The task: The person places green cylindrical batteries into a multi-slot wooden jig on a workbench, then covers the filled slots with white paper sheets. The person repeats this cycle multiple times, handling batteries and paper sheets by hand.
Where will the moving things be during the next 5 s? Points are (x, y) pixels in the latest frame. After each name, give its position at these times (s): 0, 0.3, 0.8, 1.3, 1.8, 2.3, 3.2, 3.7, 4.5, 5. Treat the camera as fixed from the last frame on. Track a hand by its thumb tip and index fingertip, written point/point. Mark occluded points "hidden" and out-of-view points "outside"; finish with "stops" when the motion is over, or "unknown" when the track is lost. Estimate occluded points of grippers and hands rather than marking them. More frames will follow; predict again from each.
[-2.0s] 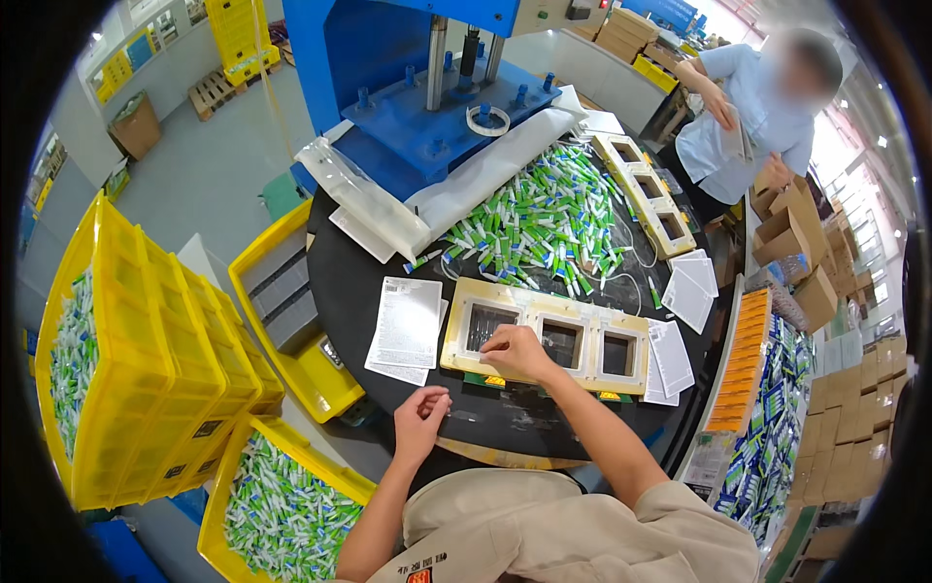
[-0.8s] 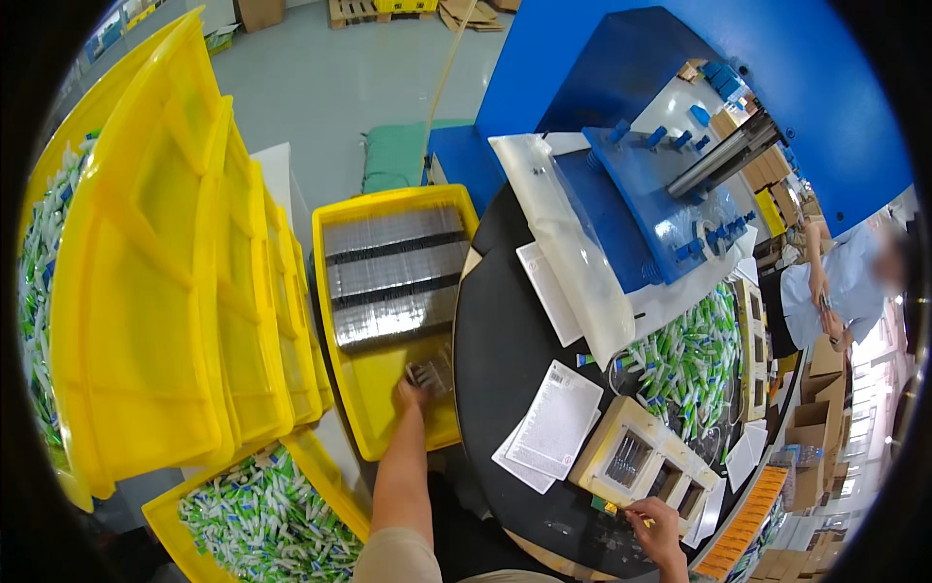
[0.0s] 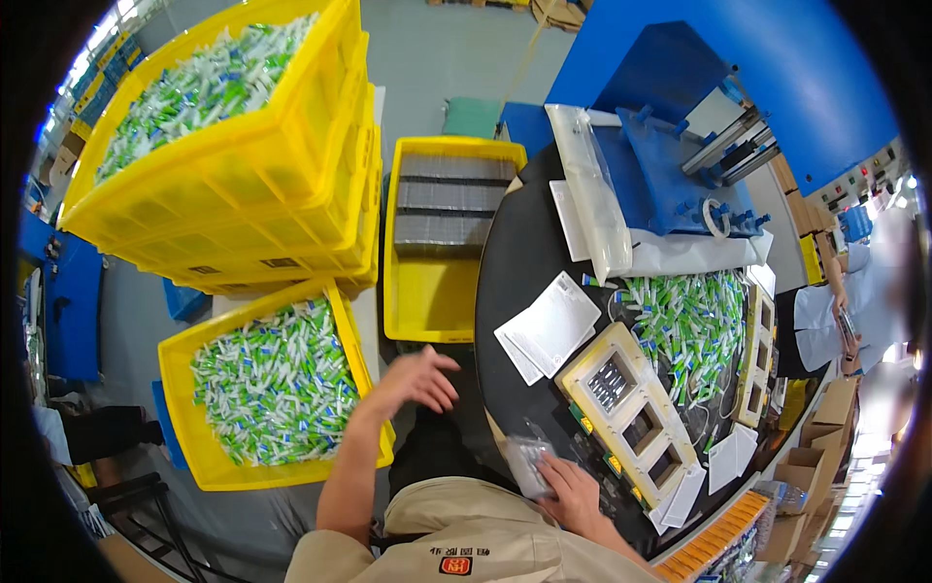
stack of clear blister trays: (530, 463) (588, 490) (584, 467) (584, 467) hidden hidden (600, 492) stops
stack of clear blister trays: hidden (497, 277) (506, 277) (465, 292) (439, 301) (437, 288) (567, 442) (564, 452) stops
clear blister tray: hidden hidden hidden hidden hidden hidden hidden (582, 454) (664, 443) (656, 433)
clear blister tray: hidden hidden hidden hidden hidden hidden hidden (585, 483) (667, 462) (667, 465)
left hand: (429, 350)/(451, 366) (462, 305)/(457, 294) (506, 289)/(501, 289) (461, 304)/(456, 309) (435, 313)/(430, 317) (436, 323)/(427, 319) (524, 450)/(529, 445) (527, 448)/(524, 444) (611, 438)/(616, 436) (614, 439)/(614, 424)
right hand: (541, 497)/(540, 466) (572, 514)/(591, 488) (552, 524)/(577, 497) (467, 245)/(459, 237) (447, 293)/(454, 289) (456, 288)/(458, 266) (558, 500)/(566, 491) (557, 499)/(558, 490) (647, 479)/(652, 475) (656, 468)/(661, 462)

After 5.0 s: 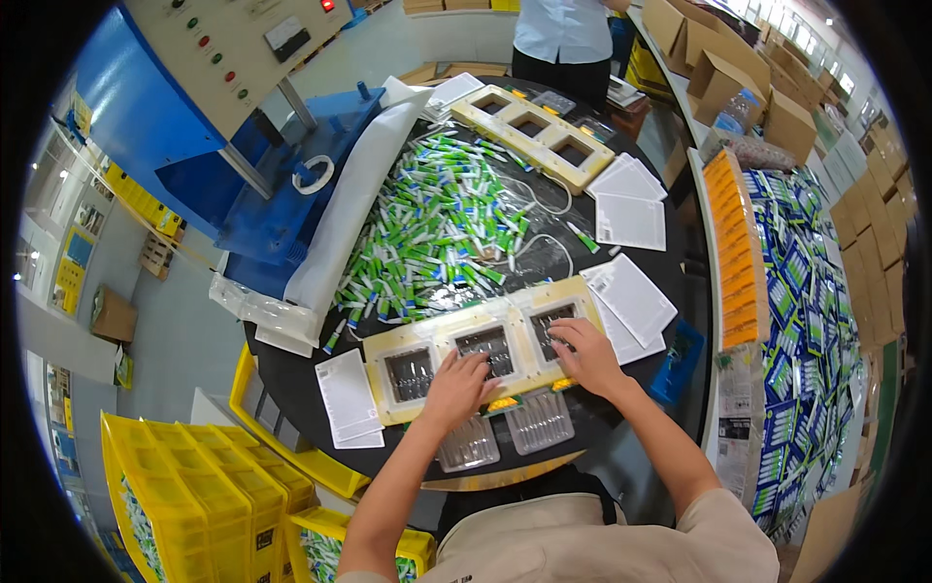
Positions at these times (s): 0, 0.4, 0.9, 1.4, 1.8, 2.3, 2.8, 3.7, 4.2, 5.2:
green and white tube: hidden hidden (421, 354) (405, 368) stops
green and white tube: hidden hidden (332, 336) (332, 336) (360, 354) (401, 379) (413, 370) stops
green and white tube: hidden hidden hidden hidden hidden (414, 316) (431, 365) (422, 365) stops
left hand: (495, 380)/(482, 370) (420, 281)/(410, 282) (408, 396)/(409, 382) (417, 408)/(408, 385) (348, 330)/(344, 324) (400, 386)/(391, 378) (423, 395)/(420, 385) (429, 397)/(424, 385) (408, 326)/(407, 319) (391, 397)/(386, 395)
right hand: (555, 344)/(553, 335) (438, 308)/(444, 303) (440, 366)/(435, 352) (415, 393)/(414, 382) (404, 301)/(417, 299) (443, 323)/(445, 315) (454, 398)/(448, 387) (438, 387)/(436, 380) (439, 310)/(441, 302) (446, 395)/(437, 373)

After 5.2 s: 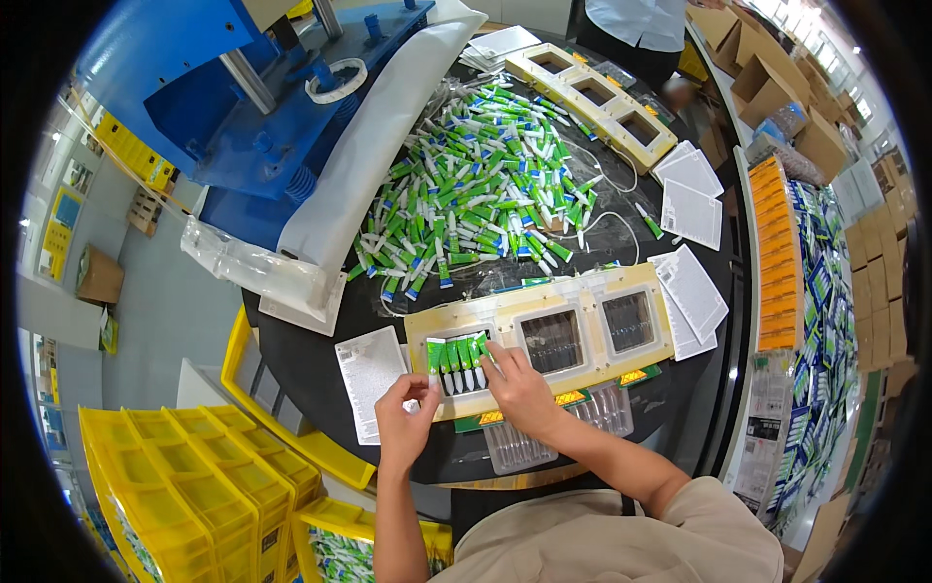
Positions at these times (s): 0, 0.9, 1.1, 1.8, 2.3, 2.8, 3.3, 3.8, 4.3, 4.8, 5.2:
green and white tube: (434, 360) (488, 362) (515, 346) (526, 344) stops
green and white tube: hidden hidden hidden hidden hidden (537, 250) (549, 333) (550, 343) (550, 343) (555, 329) (557, 334)
green and white tube: hidden hidden hidden hidden hidden hidden hidden (512, 357) (509, 380) (514, 366) (527, 375)
green and white tube: hidden hidden hidden hidden hidden hidden hidden (541, 232) (562, 326) stops
left hand: (436, 388)/(429, 384) (479, 391)/(473, 393) (514, 372)/(502, 375) (528, 361)/(516, 376) (532, 361)/(519, 373) (529, 330)/(519, 314) (512, 256)/(502, 254) (498, 356)/(502, 350) (495, 380)/(495, 373) (505, 371)/(500, 360) (523, 382)/(513, 371)
right hand: (498, 385)/(489, 359) (533, 266)/(546, 255) (536, 252)/(541, 240) (546, 352)/(542, 336) (547, 368)/(537, 352) (546, 258)/(549, 252) (560, 363)/(552, 345) (549, 242)/(550, 229) (574, 358)/(565, 339) (564, 363)/(562, 352) (557, 355)/(558, 343)

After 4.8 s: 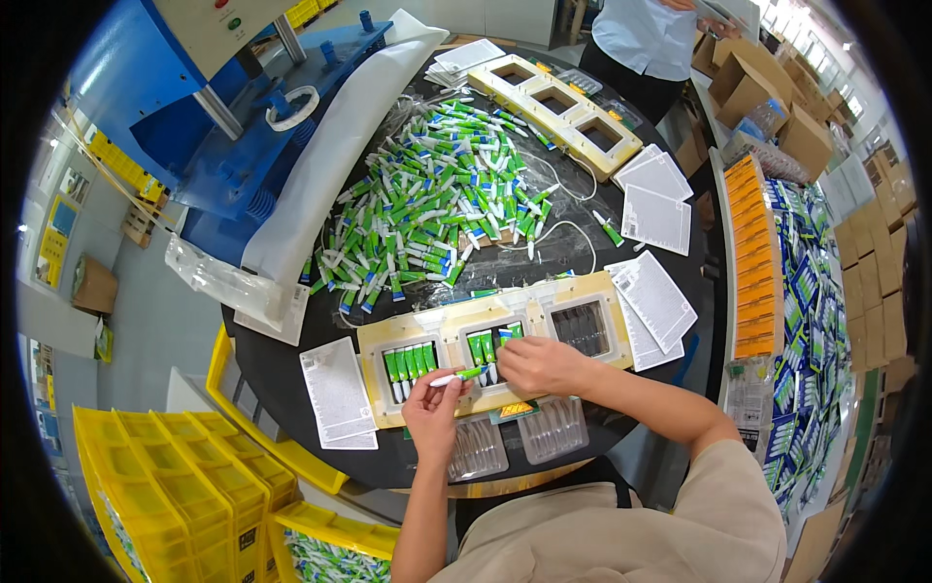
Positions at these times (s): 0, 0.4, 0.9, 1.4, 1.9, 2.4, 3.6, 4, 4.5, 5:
green and white tube: (457, 376) (467, 385) (504, 347) (508, 340) (508, 351) stops
green and white tube: (607, 227) (607, 227) (607, 227) (607, 227) (607, 227) (607, 227) (597, 222) (612, 306) (583, 320) (594, 321)
left hand: (454, 381)/(449, 370) (471, 392)/(458, 381) (509, 367)/(509, 353) (511, 382)/(504, 356) (511, 390)/(497, 356) (510, 400)/(494, 356) (577, 371)/(589, 355) (574, 369)/(574, 351) (563, 374)/(558, 347) (519, 259)/(514, 244)
right hand: (516, 374)/(513, 363) (508, 366)/(508, 354) (529, 372)/(533, 351) (513, 360)/(519, 347) (516, 363)/(512, 344) (545, 284)/(545, 278) (585, 236)/(596, 232) (614, 333)/(607, 316) (583, 359)/(574, 340) (532, 231)/(529, 226)

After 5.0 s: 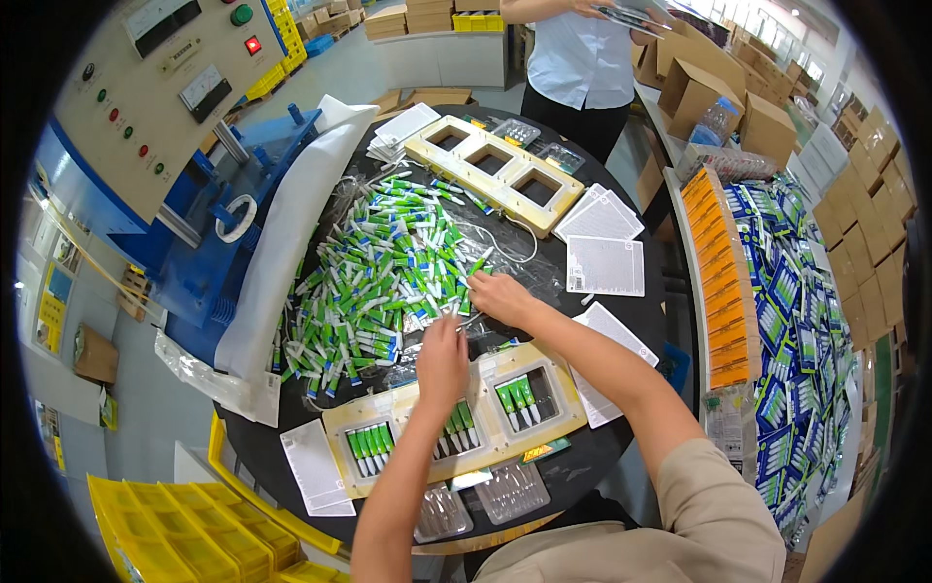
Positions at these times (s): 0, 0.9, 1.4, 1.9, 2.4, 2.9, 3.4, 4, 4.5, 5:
green and white tube: (478, 265) (533, 388) (526, 383) hidden hidden hidden hidden hidden hidden hidden
green and white tube: (453, 313) (489, 404) (537, 384) hidden hidden hidden hidden hidden hidden hidden
white paper card: (619, 335) (619, 335) (619, 335) (604, 356) (535, 404) stops
white paper card: (313, 463) (313, 463) (313, 463) (313, 463) (313, 461) (317, 466) (317, 478) (377, 458) stops
white paper card: hidden hidden hidden hidden (604, 369) (604, 369) (599, 364) (516, 418) (443, 442) (444, 443)
left hand: (463, 334)/(456, 320) (496, 400)/(494, 389) (546, 415)/(549, 396) (553, 423)/(539, 381) (363, 496)/(324, 471) (355, 508)/(339, 484) (350, 498)/(338, 478) (426, 483)/(418, 457) (424, 493)/(410, 465) (424, 466)/(406, 428)
right hand: (480, 298)/(477, 294) (540, 421)/(536, 406) (597, 414)/(595, 402) (627, 379)/(607, 357) (552, 441)/(541, 417) (551, 439)/(534, 410) (618, 402)/(599, 367) (554, 445)/(531, 418) (472, 476)/(456, 449) (430, 445)/(426, 405)

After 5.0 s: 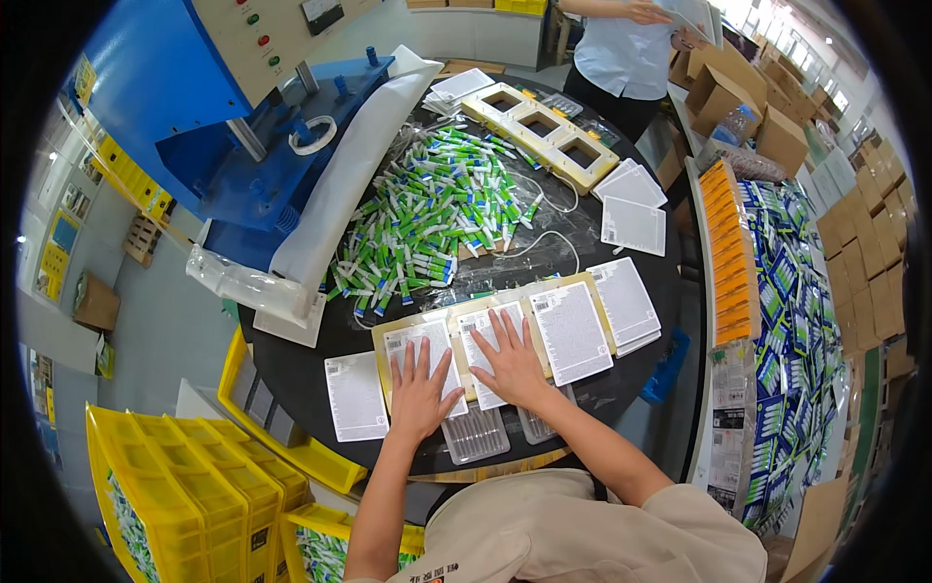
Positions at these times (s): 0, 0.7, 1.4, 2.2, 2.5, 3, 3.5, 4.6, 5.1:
white paper card: (424, 367) (492, 108) (492, 108) (492, 108) (492, 108) (492, 108) (492, 108) hidden hidden
white paper card: (499, 353) (536, 125) (536, 125) (536, 125) (536, 125) (536, 125) (536, 125) (536, 125) hidden
clear blister tray: hidden hidden hidden (464, 457) (464, 457) (464, 457) (451, 444) (413, 362) (415, 364)
clear blister tray: hidden hidden hidden (617, 345) (546, 401) (519, 408) (526, 407) (490, 343) (491, 346)
left hand: (462, 390)/(449, 350) (316, 416)/(334, 407) (389, 490)/(415, 485) (376, 466)/(393, 448) (293, 417)/(310, 405) (265, 408)/(271, 410) (451, 452)/(453, 443) (423, 383)/(418, 378) (511, 399)/(517, 385)
right hand: (470, 369)/(471, 329) (687, 281)/(694, 284) (644, 361)/(632, 365) (601, 392)/(590, 389) (561, 428)/(562, 407) (525, 439)/(524, 430) (532, 431)/(530, 426) (485, 362)/(482, 355) (528, 396)/(513, 374)

